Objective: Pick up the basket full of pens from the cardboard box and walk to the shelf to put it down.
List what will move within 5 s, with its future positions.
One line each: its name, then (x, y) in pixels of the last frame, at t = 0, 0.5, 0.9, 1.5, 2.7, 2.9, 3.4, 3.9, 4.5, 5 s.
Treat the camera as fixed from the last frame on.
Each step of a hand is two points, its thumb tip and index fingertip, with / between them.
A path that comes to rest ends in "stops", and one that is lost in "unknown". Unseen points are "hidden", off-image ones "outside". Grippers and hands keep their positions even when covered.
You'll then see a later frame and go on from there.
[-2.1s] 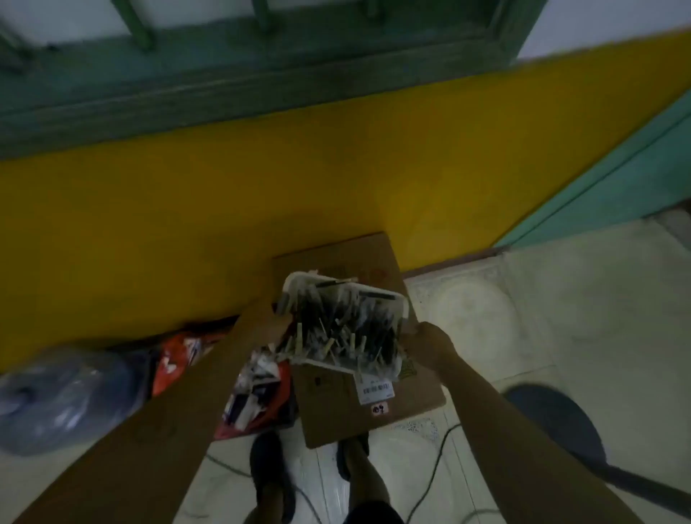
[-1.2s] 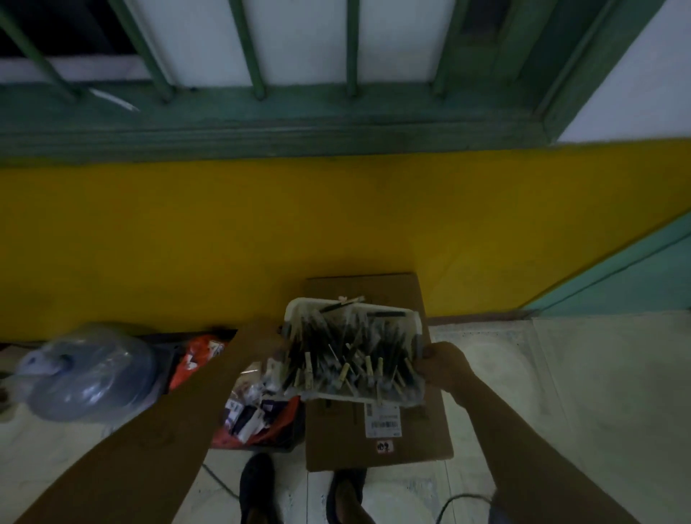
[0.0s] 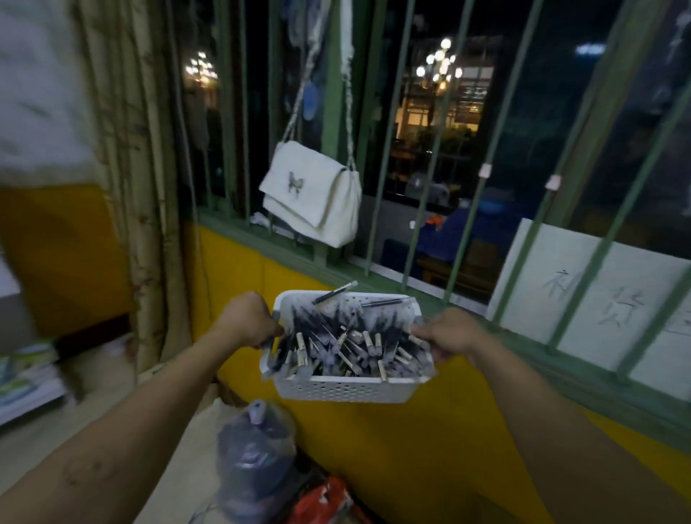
white plastic basket of pens: (348, 345) (226, 346) (178, 346) (63, 352) outside outside outside outside outside outside
left hand: (282, 327)/(266, 344) (128, 333)/(110, 355) (72, 344)/(50, 372) outside outside outside outside outside outside outside
right hand: (409, 328)/(430, 347) (267, 317)/(291, 330) (223, 305)/(246, 315) (120, 297)/(151, 296) outside outside outside outside outside outside

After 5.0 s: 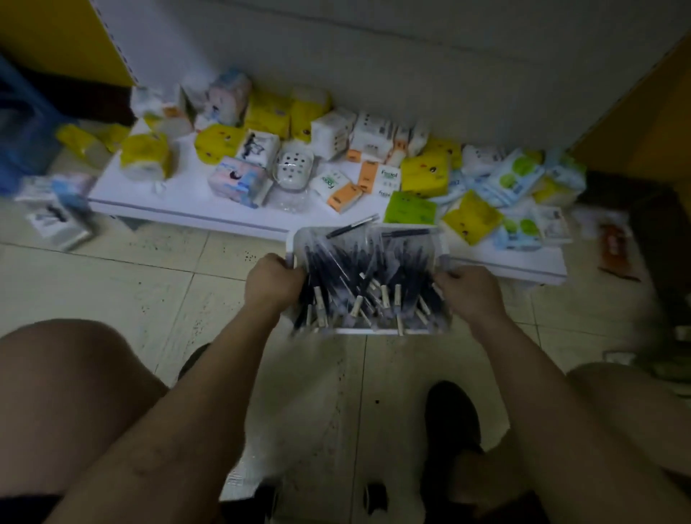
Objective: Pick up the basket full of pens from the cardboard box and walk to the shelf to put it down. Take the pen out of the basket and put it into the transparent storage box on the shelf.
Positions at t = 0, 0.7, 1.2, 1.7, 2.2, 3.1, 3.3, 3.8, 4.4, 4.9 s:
white plastic basket of pens: (369, 280) (396, 313) (382, 311) (353, 306) (352, 302) stops
black pen with clear cap: hidden hidden hidden hidden hidden hidden hidden (345, 248) outside outside
black pen with clear cap: hidden hidden hidden hidden hidden hidden hidden (387, 238) outside outside
left hand: (299, 268)/(292, 273) (299, 309)/(275, 320) (319, 295)/(303, 315) (307, 292)/(304, 301) (313, 291)/(317, 290) (354, 299)/(353, 292) (350, 284)/(351, 288) (357, 228)/(354, 219) outside unknown
right hand: (437, 269)/(450, 295) (513, 327)/(546, 363) (457, 307)/(461, 325) (393, 303)/(397, 310) (388, 298)/(390, 307) (356, 307)/(351, 304) (356, 300)/(356, 307) (396, 251)/(395, 252) outside unknown

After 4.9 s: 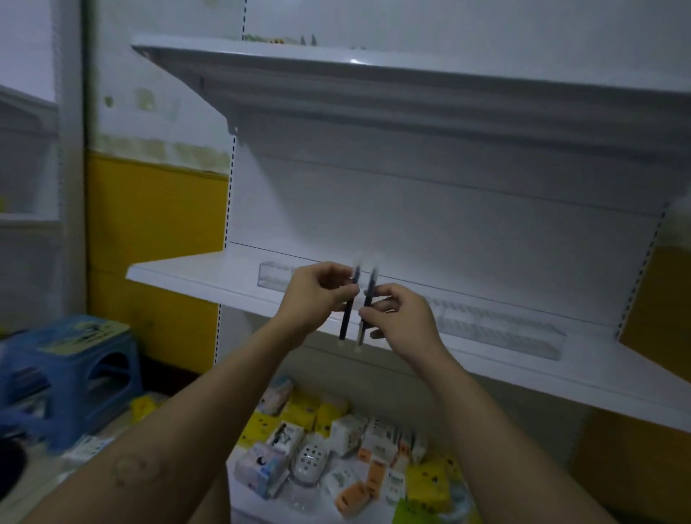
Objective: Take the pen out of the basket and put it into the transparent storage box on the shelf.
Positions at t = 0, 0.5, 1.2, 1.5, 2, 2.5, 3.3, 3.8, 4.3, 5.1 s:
black pen with clear cap: (350, 303) (285, 249) (278, 244) (279, 257) stops
black pen with clear cap: (367, 308) (325, 259) (295, 243) (289, 253) (286, 258) stops
left hand: (355, 287)/(355, 276) (284, 237)/(283, 227) (276, 233)/(276, 226) (278, 248)/(276, 240) (275, 255)/(276, 245) (283, 257)/(281, 241) (365, 489)/(365, 467) outside outside outside
right hand: (362, 309)/(365, 298) (316, 257)/(319, 253) (285, 241)/(288, 237) (279, 250)/(284, 249) (275, 260)/(277, 256) (287, 264)/(309, 239) (374, 500)/(389, 475) outside outside outside

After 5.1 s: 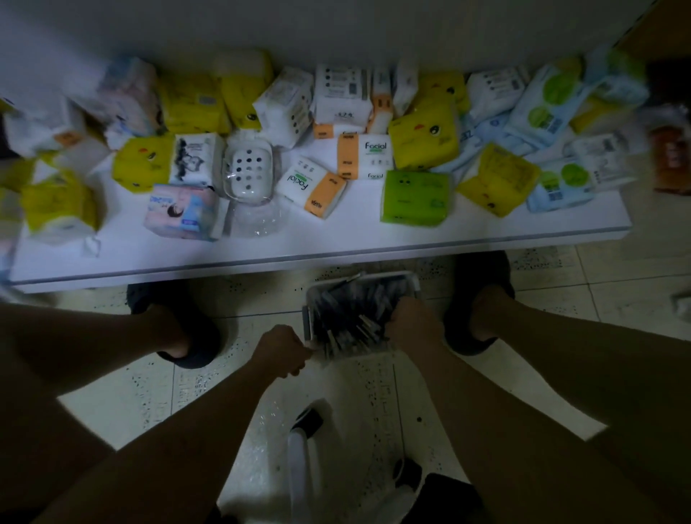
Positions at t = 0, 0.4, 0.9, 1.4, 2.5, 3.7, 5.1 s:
black pen with clear cap: hidden (302, 317) outside hidden hidden hidden hidden
black pen with clear cap: hidden (386, 300) (74, 23) hidden hidden hidden hidden
left hand: (315, 349)/(303, 356) (294, 326)/(305, 338) (21, 59)/(16, 89) unknown
right hand: (393, 321)/(399, 327) (395, 313)/(388, 317) (119, 152)/(115, 149) unknown

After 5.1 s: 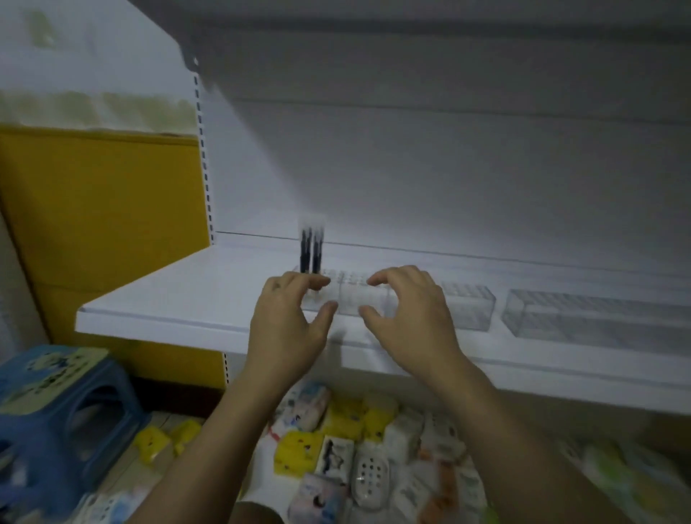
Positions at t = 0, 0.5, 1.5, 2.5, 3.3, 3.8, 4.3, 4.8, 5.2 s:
left hand: (333, 301)/(327, 283) (510, 489)/(500, 460) outside outside outside outside outside outside outside
right hand: (358, 304)/(365, 280) (524, 496)/(530, 470) outside outside outside outside outside outside outside

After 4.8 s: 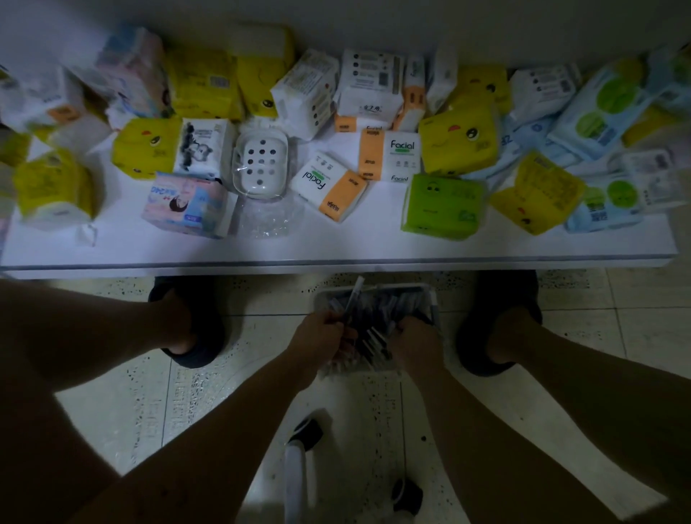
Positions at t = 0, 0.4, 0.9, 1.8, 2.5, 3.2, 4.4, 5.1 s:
black pen with clear cap: (350, 307) (347, 309) (295, 205) hidden hidden hidden hidden hidden
black pen with clear cap: hidden (415, 326) (367, 268) hidden hidden hidden hidden hidden
left hand: (337, 331)/(352, 321) (336, 340)/(354, 333) (275, 236)/(292, 240) unknown
right hand: (393, 326)/(399, 334) (402, 339)/(405, 334) (341, 289)/(360, 283) unknown

